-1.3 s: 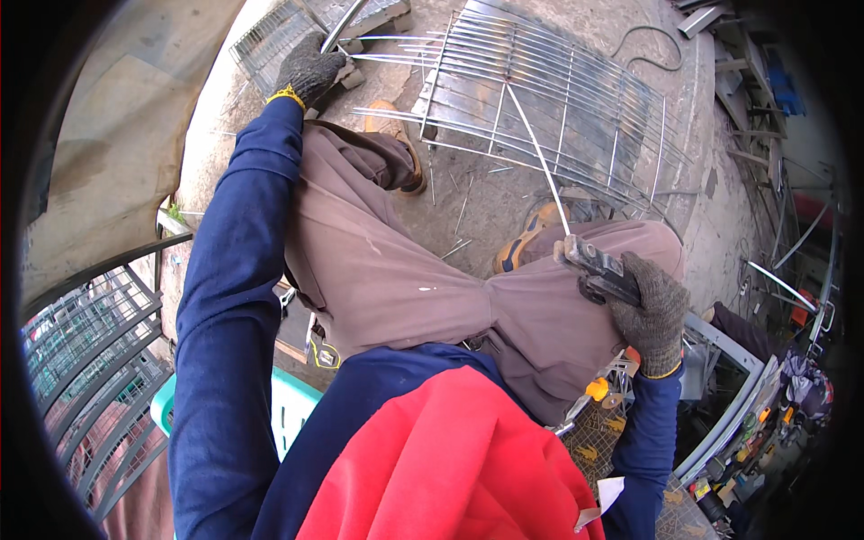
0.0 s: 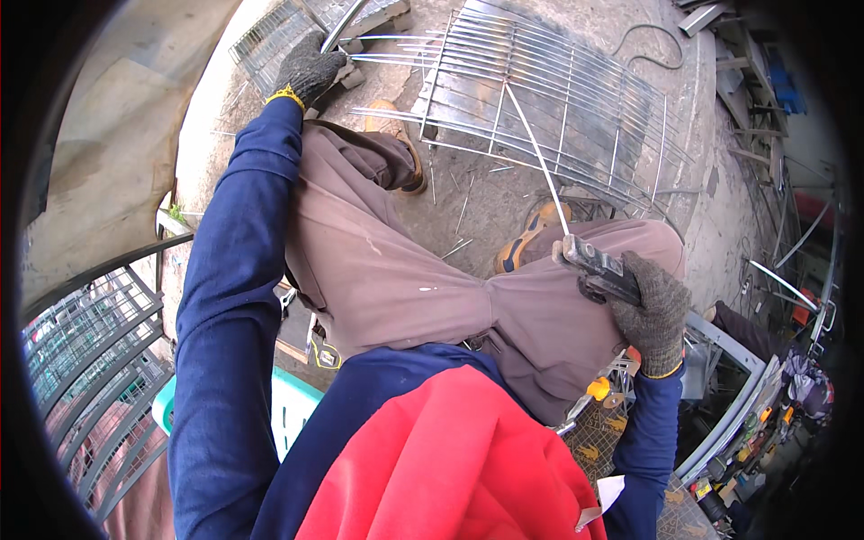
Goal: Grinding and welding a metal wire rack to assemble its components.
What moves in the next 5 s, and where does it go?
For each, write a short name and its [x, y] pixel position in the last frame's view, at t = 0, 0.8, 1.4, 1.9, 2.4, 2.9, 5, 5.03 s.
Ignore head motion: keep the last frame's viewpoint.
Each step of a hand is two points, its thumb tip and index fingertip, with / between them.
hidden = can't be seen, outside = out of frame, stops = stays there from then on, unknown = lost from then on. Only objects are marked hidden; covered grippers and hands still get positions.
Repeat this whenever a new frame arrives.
black electrode holder with welding rod: [599, 269] [599, 266] [602, 266] [601, 266] [614, 271] [642, 293] [654, 304] [655, 303]
hammer with metal handle: [344, 22] [344, 22] [343, 21] [345, 21] [340, 20] [385, 59] [408, 58] [409, 57]
left hand: [341, 56]/[327, 43] [341, 56]/[327, 47] [343, 55]/[328, 43] [341, 55]/[327, 41] [338, 54]/[324, 43] [358, 104]/[364, 83] [367, 75]/[367, 58] [368, 76]/[368, 59]
right hand: [613, 292]/[628, 257] [611, 290]/[626, 255] [613, 293]/[629, 254] [610, 290]/[627, 255] [618, 290]/[636, 255] [642, 305]/[668, 283] [644, 308]/[678, 295] [643, 308]/[677, 295]

